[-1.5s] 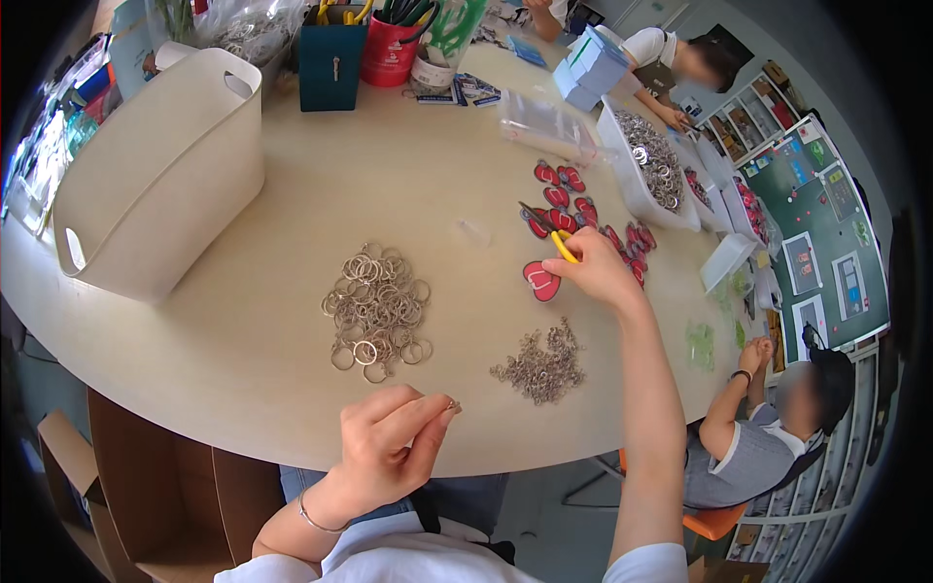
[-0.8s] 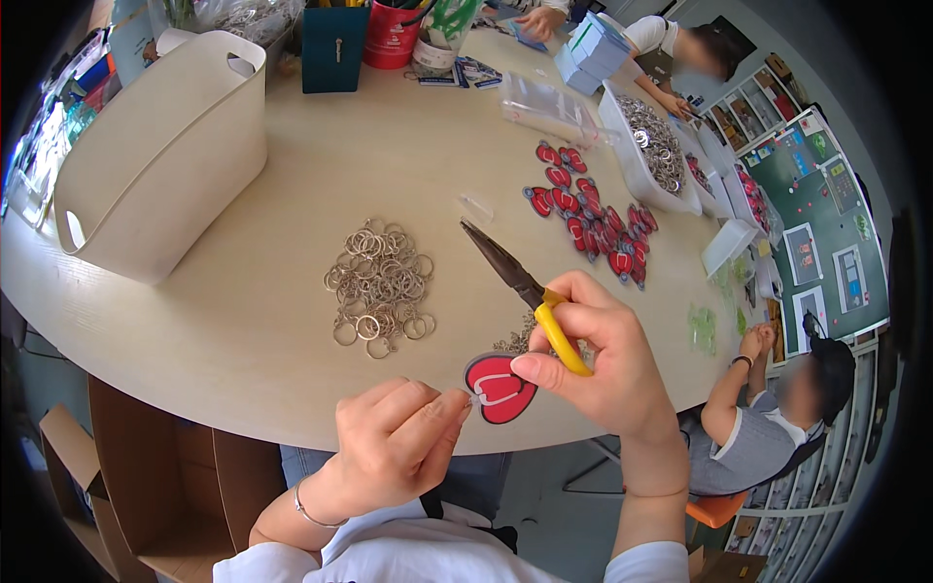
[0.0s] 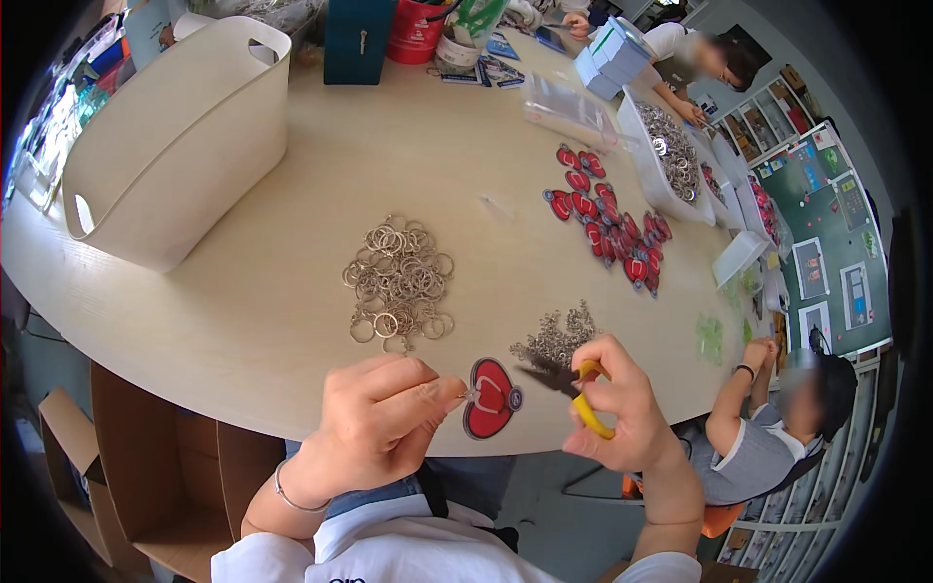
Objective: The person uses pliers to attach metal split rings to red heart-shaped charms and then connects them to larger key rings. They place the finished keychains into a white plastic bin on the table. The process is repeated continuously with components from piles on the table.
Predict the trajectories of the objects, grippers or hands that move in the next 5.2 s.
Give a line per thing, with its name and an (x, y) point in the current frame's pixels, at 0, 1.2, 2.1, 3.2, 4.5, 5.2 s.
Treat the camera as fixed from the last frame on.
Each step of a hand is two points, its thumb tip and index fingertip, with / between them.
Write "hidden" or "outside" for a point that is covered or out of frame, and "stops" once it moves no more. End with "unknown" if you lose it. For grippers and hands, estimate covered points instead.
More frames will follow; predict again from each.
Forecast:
yellow-handled pliers: (574, 388) (575, 452) (555, 462) (566, 475) (568, 428) (553, 450)
red heart charm: (491, 398) (492, 388) (506, 422) (484, 421) (472, 398) (481, 405)
metal key ring with chain: (465, 396) (478, 415) (480, 449) hidden hidden hidden
left hand: (440, 401)/(459, 391) (458, 413)/(477, 384) (469, 438)/(491, 408) (438, 441)/(485, 422) (441, 416)/(455, 401) (447, 422)/(463, 405)
right hand: (553, 445)/(583, 417) (582, 469)/(622, 470) (536, 479)/(573, 472) (545, 499)/(583, 483) (557, 466)/(558, 457) (548, 487)/(553, 476)

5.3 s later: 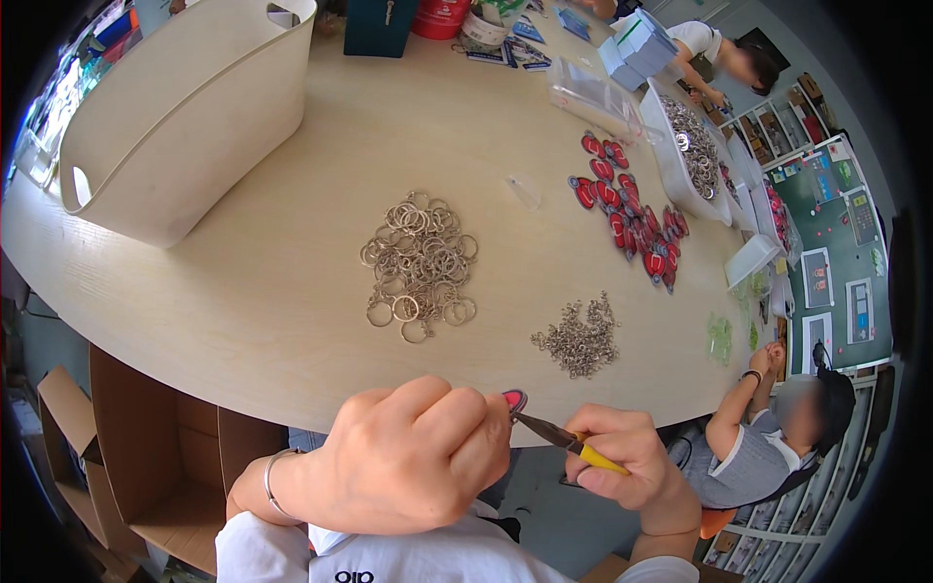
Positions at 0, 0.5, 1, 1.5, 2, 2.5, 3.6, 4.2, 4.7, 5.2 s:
yellow-handled pliers: (577, 447) (530, 292) (493, 282) (523, 397) (611, 285) (577, 272) (562, 349) (623, 266) (661, 253) (601, 343)
red heart charm: (510, 402) (147, 70) hidden hidden hidden hidden hidden hidden hidden hidden
red heart charm: hidden hidden hidden hidden hidden hidden hidden hidden (631, 252) (561, 403)
metal key ring with chain: (464, 309) (464, 309) (469, 308) (516, 409) (523, 388) (531, 390) (544, 401) (534, 384) (535, 378) (535, 407)
left hand: (474, 418)/(495, 402) (144, 61)/(129, 76) (171, 98)/(178, 94) (499, 379)/(517, 389) (511, 374)/(527, 387) (519, 388)/(536, 396) (520, 412)/(529, 399) (510, 393)/(517, 399) (510, 388)/(519, 392) (502, 409)/(511, 406)
right hand: (571, 485)/(577, 472) (512, 340)/(521, 314) (479, 327)/(491, 314) (515, 416)/(534, 408) (598, 310)/(599, 301) (578, 306)/(581, 293) (544, 398)/(546, 389) (597, 287)/(605, 279) (645, 265)/(649, 263) (585, 385)/(588, 382)

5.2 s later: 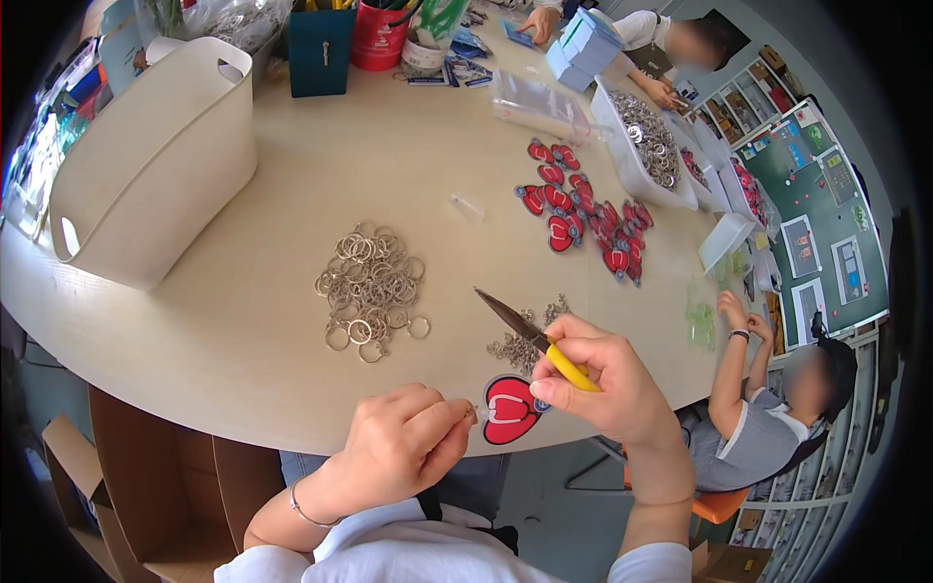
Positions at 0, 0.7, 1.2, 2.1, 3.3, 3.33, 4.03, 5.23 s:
yellow-handled pliers: (545, 345) (536, 358) (541, 371) (553, 430) (527, 457) (526, 458) (521, 471) (524, 466)
red heart charm: (510, 408) (507, 412) (486, 418) (442, 393) (457, 414) (457, 415) (450, 415) hidden
metal key ring with chain: (471, 412) (463, 416) (457, 418) (433, 379) hidden hidden hidden hidden
left hand: (456, 418)/(463, 414) (465, 431)/(466, 420) (442, 426)/(452, 415) (425, 402)/(435, 360) (438, 437)/(437, 403) (437, 439)/(437, 405) (429, 441)/(432, 415) unknown
right hand: (532, 389)/(538, 386) (527, 397)/(546, 379) (519, 434)/(543, 387) (550, 439)/(588, 435) (495, 481)/(544, 465) (494, 481)/(544, 467) (491, 481)/(545, 482) (485, 486)/(543, 473)

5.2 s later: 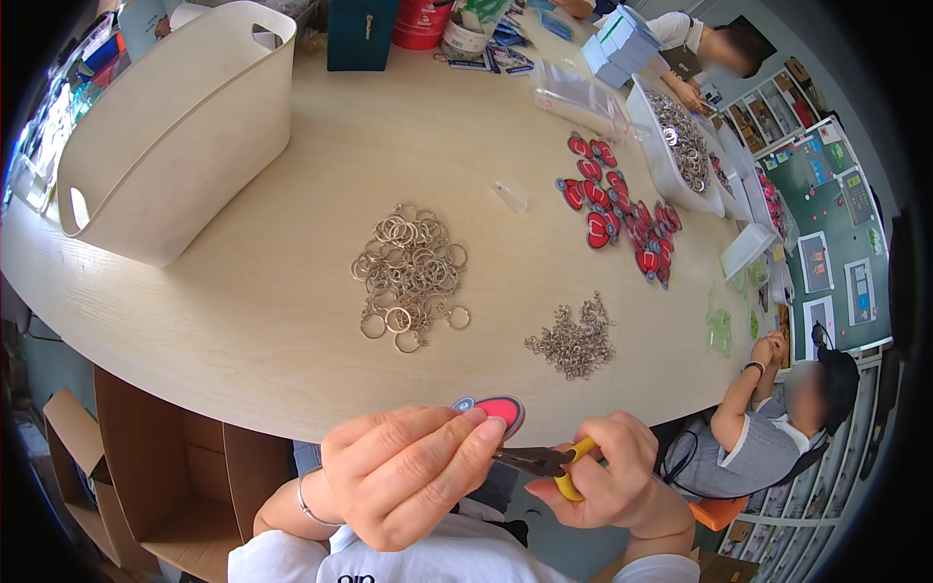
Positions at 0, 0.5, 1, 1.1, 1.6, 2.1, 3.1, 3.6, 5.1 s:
yellow-handled pliers: (563, 463) (562, 466) (528, 414) (513, 336) (464, 289) (464, 313) (627, 318) (628, 302) (522, 410)
red heart charm: hidden (489, 417) (402, 343) (201, 236) hidden hidden hidden hidden hidden
metal key ring with chain: (459, 318) (459, 318) (459, 318) (459, 318) (459, 335) (479, 350) (502, 409) (533, 424) (524, 442)
white plastic bin: (179, 130) (179, 130) (179, 130) (179, 130) (179, 130) (176, 152) stops
right hand: (522, 483)/(580, 471) (527, 496)/(588, 472) (507, 440)/(535, 418) (498, 380)/(516, 357) (462, 331)/(476, 315) (488, 343)/(494, 331) (596, 348)/(603, 340) (605, 327)/(613, 324) (524, 457)/(543, 419)

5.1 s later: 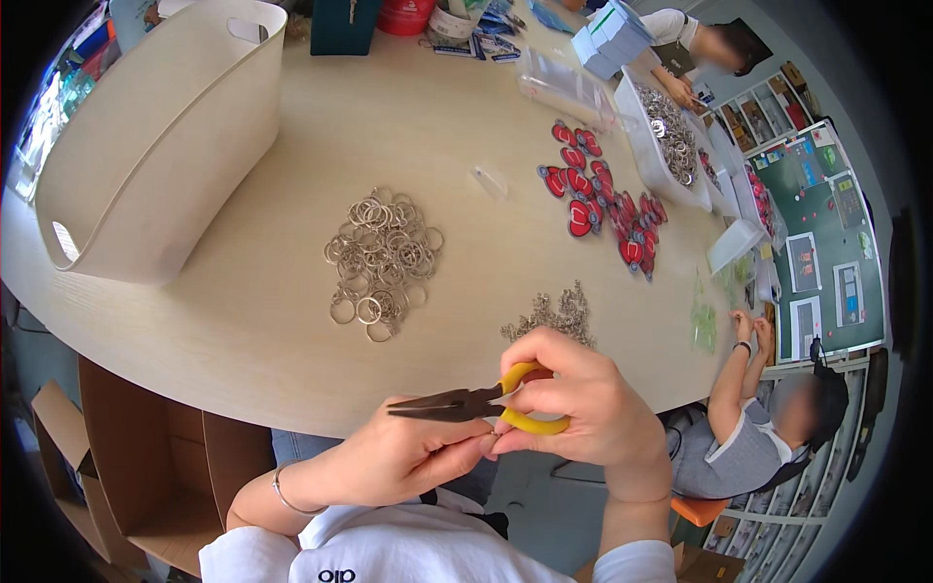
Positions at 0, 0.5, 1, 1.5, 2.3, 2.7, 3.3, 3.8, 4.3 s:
yellow-handled pliers: (494, 401) (527, 380) (522, 373) (550, 368) (600, 204) (580, 289) (569, 317) (568, 316) (571, 367)
red heart charm: (580, 217) (580, 217) (580, 217) (580, 217) (575, 222) (525, 368) (510, 394) (516, 393) (474, 408)
metal key ring with chain: (491, 434) (493, 431) (497, 437) (488, 405) (461, 370) (468, 382) (476, 399) (480, 396) (449, 396)
left hand: (484, 453)/(495, 441) (487, 448)/(490, 444) (488, 448)/(484, 435) (478, 417)/(485, 401) (447, 372)/(458, 369) (445, 388)/(457, 381) (443, 408)/(462, 396) (447, 407)/(464, 395) (414, 406)/(442, 387)
right hand: (496, 450)/(516, 410) (502, 436)/(506, 422) (507, 435)/(513, 427) (490, 408)/(501, 399) (570, 227)/(596, 225) (547, 341)/(559, 338) (531, 376)/(560, 360) (533, 377)/(566, 359) (534, 426)/(572, 380)

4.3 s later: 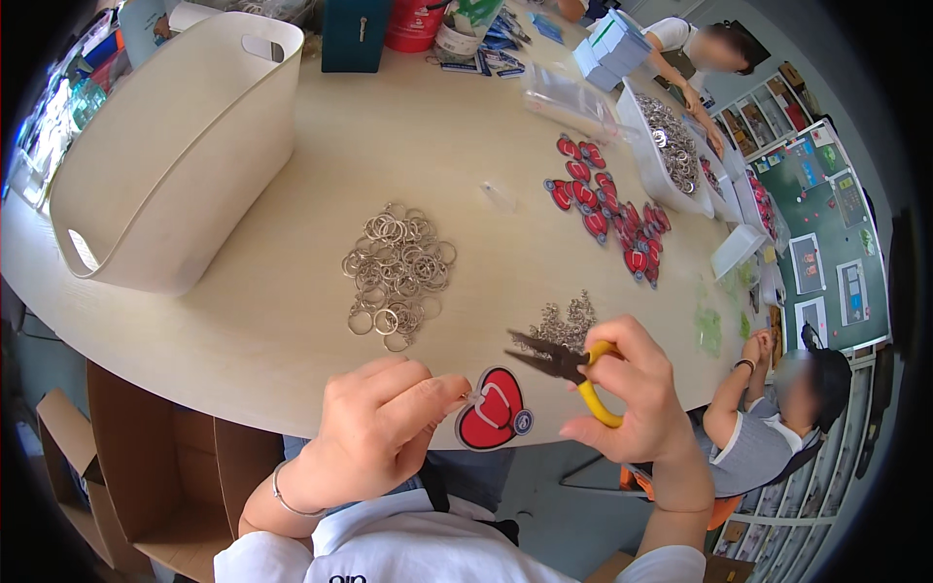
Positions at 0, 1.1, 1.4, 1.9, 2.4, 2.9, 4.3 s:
yellow-handled pliers: (580, 370) (581, 427) (577, 435) (564, 435) (566, 446) (564, 448) (556, 452)
red heart charm: (491, 410) (482, 374) (488, 392) (503, 399) (507, 412) (503, 409) (467, 400)
metal key ring with chain: (468, 398) (470, 400) (464, 415) (474, 426) (481, 436) (480, 443) hidden
left hand: (433, 410)/(461, 390) (466, 409)/(477, 369) (457, 411)/(471, 386) (464, 429)/(475, 401) (471, 439)/(486, 410) (467, 445)/(481, 414) (442, 438)/(475, 413)
right hand: (547, 426)/(581, 382) (604, 419)/(635, 439) (569, 447)/(603, 436) (547, 447)/(589, 440) (549, 453)/(589, 448) (546, 452)/(584, 445) (539, 458)/(581, 449)

